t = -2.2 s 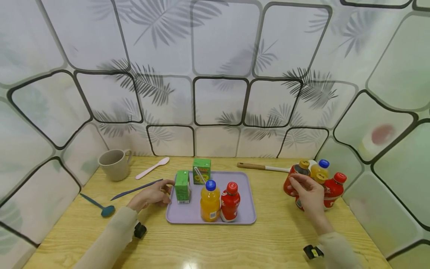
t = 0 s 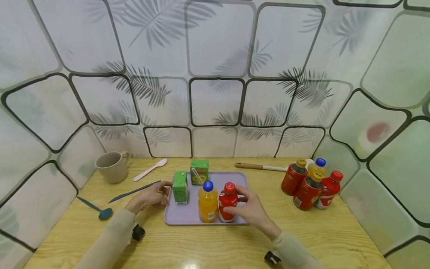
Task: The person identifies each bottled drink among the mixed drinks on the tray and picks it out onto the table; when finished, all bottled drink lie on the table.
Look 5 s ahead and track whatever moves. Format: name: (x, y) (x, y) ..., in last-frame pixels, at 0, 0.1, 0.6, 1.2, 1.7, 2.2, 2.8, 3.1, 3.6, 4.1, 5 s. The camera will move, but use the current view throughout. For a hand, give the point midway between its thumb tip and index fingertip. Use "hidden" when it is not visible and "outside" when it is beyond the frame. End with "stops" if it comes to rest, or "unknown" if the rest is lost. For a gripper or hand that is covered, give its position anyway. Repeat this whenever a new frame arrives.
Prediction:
red drink bottle with red cap: (228, 203) (228, 203) (235, 196) (249, 189) (260, 185) (272, 183) (276, 179) (277, 177) stops
right hand: (225, 197) (226, 197) (236, 189) (249, 183) (259, 178) (272, 174) (276, 170) (277, 169) (278, 165) (280, 165) (259, 173)

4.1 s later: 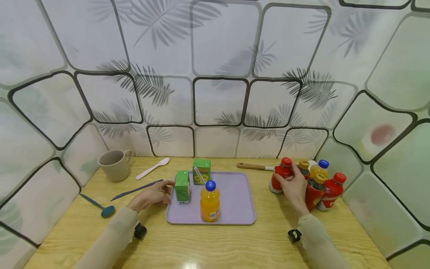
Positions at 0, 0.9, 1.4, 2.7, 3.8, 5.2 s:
orange juice bottle with blue cap: (210, 203) (210, 203) (210, 203) (211, 203) (236, 195) (269, 193)
right hand: (282, 166) (262, 173) (230, 193) (210, 191) (236, 183) (272, 179)

